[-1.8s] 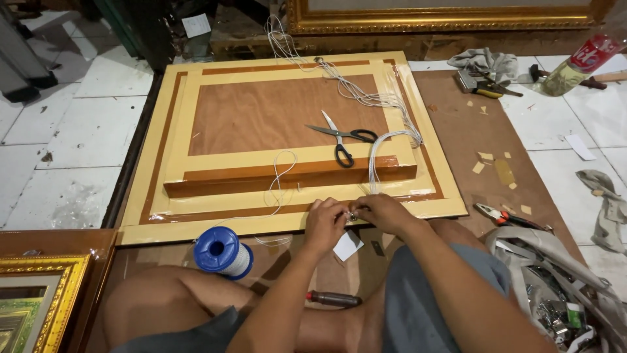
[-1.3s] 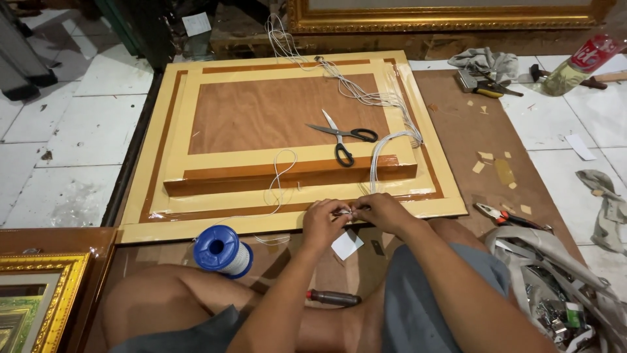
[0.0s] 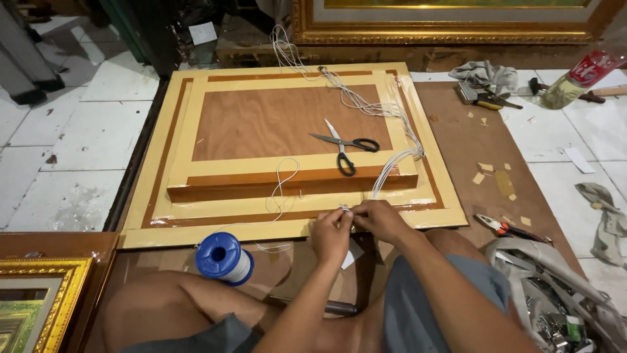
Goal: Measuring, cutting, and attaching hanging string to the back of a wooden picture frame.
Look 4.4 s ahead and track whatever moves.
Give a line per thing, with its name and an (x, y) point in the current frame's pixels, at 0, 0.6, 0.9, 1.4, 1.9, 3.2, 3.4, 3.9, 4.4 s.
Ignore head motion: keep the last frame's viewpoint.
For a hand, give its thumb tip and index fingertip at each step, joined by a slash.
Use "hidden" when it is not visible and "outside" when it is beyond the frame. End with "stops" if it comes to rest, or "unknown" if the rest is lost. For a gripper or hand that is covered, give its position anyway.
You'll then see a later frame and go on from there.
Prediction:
white string bundle: (396, 123) (372, 154) (363, 131) (359, 78) (279, 72) (299, 77) (297, 78) (305, 79) (309, 79)
left hand: (349, 215)/(345, 215) (337, 160)/(332, 171) (346, 120)/(342, 132) (366, 55)/(358, 60) (265, 89)/(263, 96) (304, 38)/(299, 47) (302, 37)/(299, 46) (320, 39)/(315, 48) (325, 52)/(321, 58)
right hand: (350, 220)/(346, 219) (380, 185)/(388, 195) (379, 136)/(388, 146) (348, 36)/(367, 67) outside/(417, 6) (363, 35)/(353, 34) (363, 46)/(357, 26) (357, 36)/(354, 38) (340, 27)/(341, 43)

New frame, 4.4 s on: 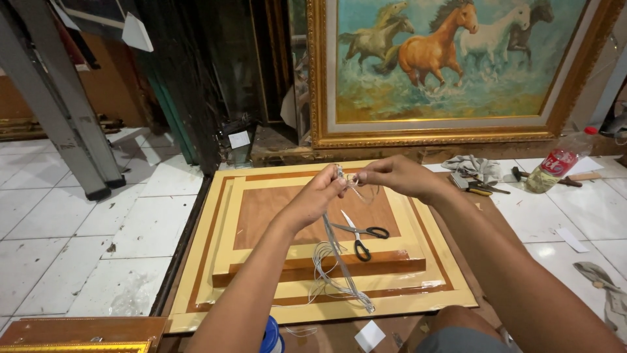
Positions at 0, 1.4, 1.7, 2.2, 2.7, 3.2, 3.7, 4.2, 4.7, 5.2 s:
white string bundle: (333, 201) (329, 201) (329, 201) (330, 195) (325, 195) (324, 194) (327, 177) (354, 150) (357, 150) (360, 149)
left hand: (344, 181)/(341, 185) (335, 164)/(333, 171) (334, 156)/(334, 163) (336, 155)/(337, 160) (330, 154)/(328, 159) (328, 153)/(327, 159) (317, 82)/(317, 79) (350, 57)/(346, 64) (350, 67)/(346, 66) (338, 30)/(332, 49)
right hand: (355, 173)/(355, 177) (376, 156)/(374, 160) (363, 174)/(365, 185) (360, 178)/(352, 165) (385, 154)/(382, 163) (379, 139)/(374, 153) (394, 60)/(387, 89) (363, 55)/(361, 72) (347, 89)/(335, 74) (348, 59)/(348, 69)

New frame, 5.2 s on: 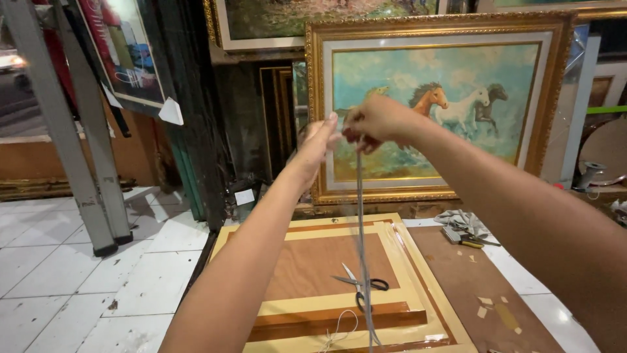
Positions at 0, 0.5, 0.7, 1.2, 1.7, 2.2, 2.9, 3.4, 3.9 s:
white string bundle: (360, 201) (273, 182) (265, 177) (280, 258) (304, 311) (292, 318) (288, 321) (289, 319) (285, 323)
left hand: (340, 111)/(334, 123) (256, 117)/(254, 140) (244, 121)/(244, 143) (233, 207)/(229, 234) (231, 287)/(219, 280) outside/(361, 347) (362, 339)/(360, 334) outside/(365, 351) outside
right hand: (347, 131)/(347, 138) (460, 87)/(458, 85) (488, 109)/(475, 105) (492, 194)/(493, 196) (435, 285)/(432, 283) (387, 341)/(389, 340) (381, 351)/(382, 347) (375, 352)/(379, 349) outside/(373, 351)

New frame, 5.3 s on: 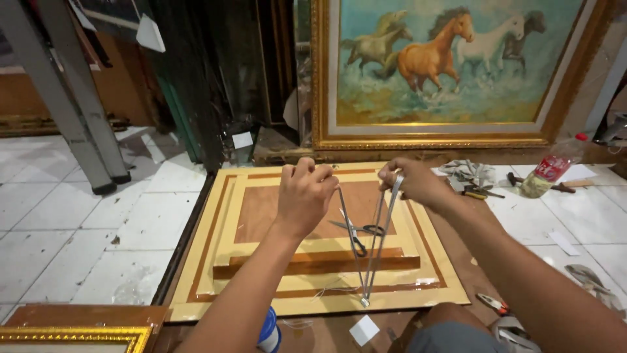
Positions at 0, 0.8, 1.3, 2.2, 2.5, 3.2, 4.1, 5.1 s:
white string bundle: (367, 230) (364, 221) (332, 176) (282, 119) (398, 218) (335, 256) (358, 252) (339, 212)
blue spool of white string: (268, 331) (268, 331) (268, 331) (268, 331) (268, 331) (249, 318) (318, 259) (288, 163)
left hand: (337, 184)/(329, 186) (356, 179)/(353, 175) (327, 116)/(331, 136) (259, 111)/(257, 117) (305, 206)/(289, 187) (263, 320)/(265, 308) (315, 257)/(310, 233) (275, 164)/(278, 170)
right hand: (379, 170)/(382, 172) (353, 187)/(346, 172) (418, 44)/(414, 38) (564, 60)/(559, 56) (524, 100)/(525, 92) (374, 199)/(373, 191) (396, 207)/(401, 200) (368, 30)/(369, 24)

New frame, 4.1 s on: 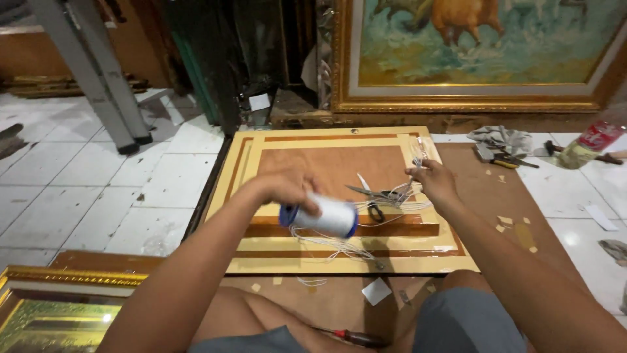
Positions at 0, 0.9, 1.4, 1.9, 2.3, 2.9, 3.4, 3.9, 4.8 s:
white string bundle: (367, 216) (348, 171) (307, 182) (324, 181) stops
blue spool of white string: (319, 215) (287, 86) (280, 61) outside (268, 20) (557, 205) (564, 259) outside hidden
grey cloth bag of hardware: (558, 318) (558, 318) (558, 318) (558, 318) (558, 318) (558, 318) (558, 318) outside hidden
red and black pliers: (515, 272) (515, 272) (515, 272) (515, 272) (515, 272) (515, 272) (536, 312) outside hidden
left hand: (319, 215)/(316, 192) (280, 118)/(285, 126) (291, 96)/(297, 115) (271, 35)/(286, 55) (289, 80)/(266, 53) (494, 170)/(469, 183) (525, 282)/(498, 275) outside (264, 177)/(245, 173)
right hand: (411, 170)/(418, 163) outside (332, 69)/(334, 67) (350, 80)/(341, 86) (398, 91)/(394, 87) (535, 222)/(549, 214) (549, 293)/(564, 266) outside (380, 172)/(386, 167)

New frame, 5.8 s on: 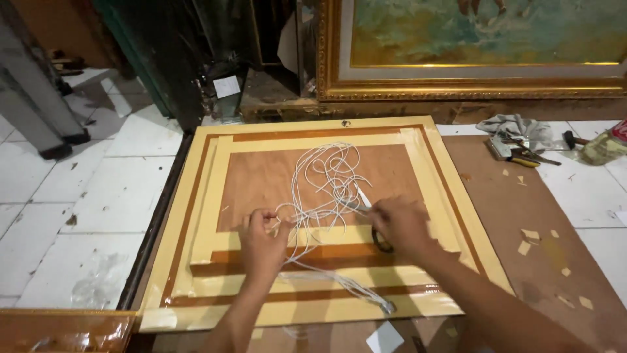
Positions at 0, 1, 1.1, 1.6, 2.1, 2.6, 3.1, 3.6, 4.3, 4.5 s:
white string bundle: (323, 196) (323, 196) (323, 196) (344, 190) (352, 190) (348, 184) (345, 162) (382, 75) (374, 151) (374, 151)
black-handled scissors: (370, 214) (408, 226) (430, 228) (540, 255) (524, 245) (566, 305) (604, 313) hidden hidden hidden
left hand: (292, 223)/(277, 218) (307, 240)/(278, 210) (299, 239)/(290, 222) (383, 250)/(354, 220) (385, 246)/(380, 243) (350, 99)/(339, 96) (331, 8)/(331, 3) (244, 1)/(235, 13) (210, 183)/(175, 196) (195, 188)/(171, 204)
right hand: (372, 217)/(373, 213) (406, 244)/(405, 208) (430, 251)/(426, 216) (513, 269)/(541, 261) (498, 249)/(509, 250) (537, 303)/(557, 302) (354, 215)/(354, 223) (377, 71)/(380, 79) (440, 181)/(461, 181) (443, 180)/(464, 189)

